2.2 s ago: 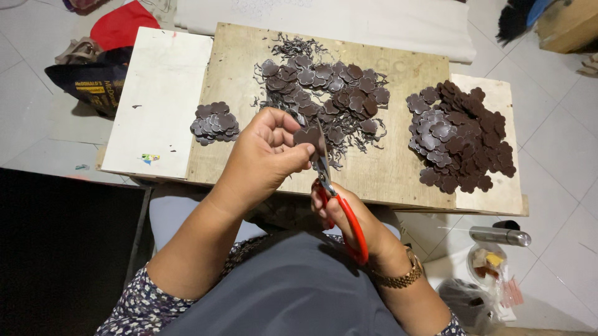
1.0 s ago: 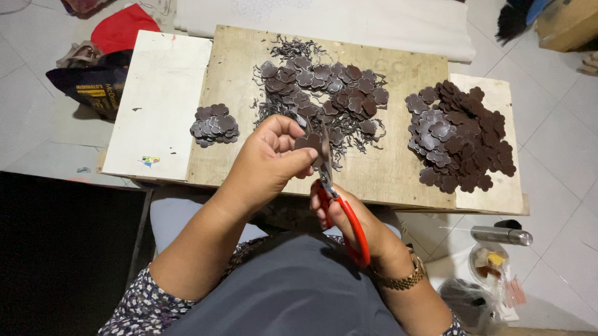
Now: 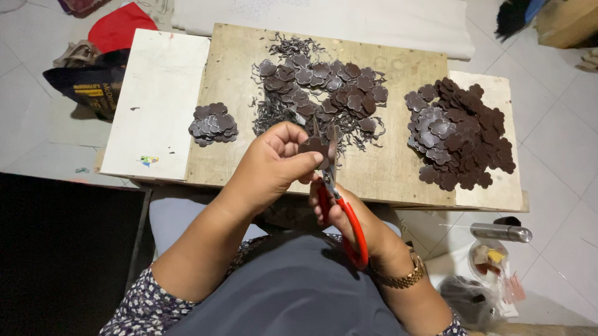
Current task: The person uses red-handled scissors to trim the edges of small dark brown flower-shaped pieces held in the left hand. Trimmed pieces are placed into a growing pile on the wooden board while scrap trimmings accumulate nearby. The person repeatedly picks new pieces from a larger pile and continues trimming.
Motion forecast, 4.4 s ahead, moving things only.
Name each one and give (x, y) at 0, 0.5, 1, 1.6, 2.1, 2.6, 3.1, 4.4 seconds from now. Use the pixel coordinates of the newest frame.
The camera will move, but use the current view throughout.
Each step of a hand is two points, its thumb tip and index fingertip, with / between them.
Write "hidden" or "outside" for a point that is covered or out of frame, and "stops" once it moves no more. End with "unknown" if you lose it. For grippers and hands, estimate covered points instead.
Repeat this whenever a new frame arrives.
dark brown flower-shaped piece: (314, 150) (316, 152) (318, 152) (317, 152) (314, 147) (304, 147) (303, 147) (302, 142)
left hand: (316, 154)/(310, 147) (318, 155)/(314, 156) (317, 153)/(316, 155) (319, 154)/(314, 156) (311, 149)/(309, 149) (307, 143)/(306, 150) (307, 144)/(308, 151) (307, 144)/(302, 135)
right hand: (337, 210)/(308, 189) (339, 210)/(310, 192) (339, 199)/(312, 196) (336, 194)/(324, 205) (339, 191)/(329, 208) (332, 202)/(311, 206) (331, 196)/(313, 205) (324, 197)/(308, 199)

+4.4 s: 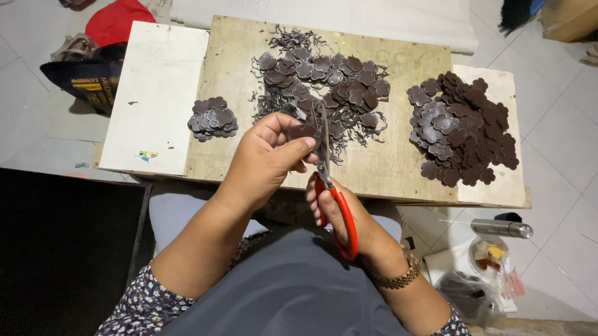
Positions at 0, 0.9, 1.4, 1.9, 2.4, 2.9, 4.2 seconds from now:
left hand: (308, 140)/(303, 131) (305, 136)/(301, 130) (302, 135)/(298, 128) (305, 139)/(296, 120) (310, 143)/(297, 122) (311, 142)/(296, 124) (304, 138)/(289, 122)
right hand: (325, 193)/(309, 195) (307, 195)/(312, 194) (310, 197)/(315, 179) (326, 194)/(318, 181) (329, 197)/(314, 191) (333, 195)/(316, 198) (328, 197)/(326, 206)

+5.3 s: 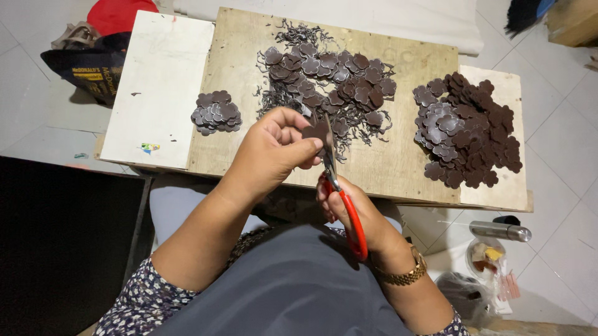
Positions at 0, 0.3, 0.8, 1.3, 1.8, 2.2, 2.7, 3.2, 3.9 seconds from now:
dark brown flower-shaped piece: (316, 134) (318, 141) (318, 143) (323, 140) (325, 146) (330, 146) (325, 139) (316, 135) (319, 137)
left hand: (315, 140)/(306, 129) (318, 146)/(312, 142) (319, 149)/(314, 145) (322, 146)/(318, 143) (326, 151)/(322, 151) (332, 147)/(326, 151) (325, 142)/(323, 141) (315, 132)/(316, 136) (319, 132)/(322, 137)
right hand: (332, 196)/(319, 198) (333, 198)/(317, 198) (336, 198)/(316, 198) (341, 204)/(313, 190) (347, 195)/(318, 188) (341, 187)/(323, 191) stops

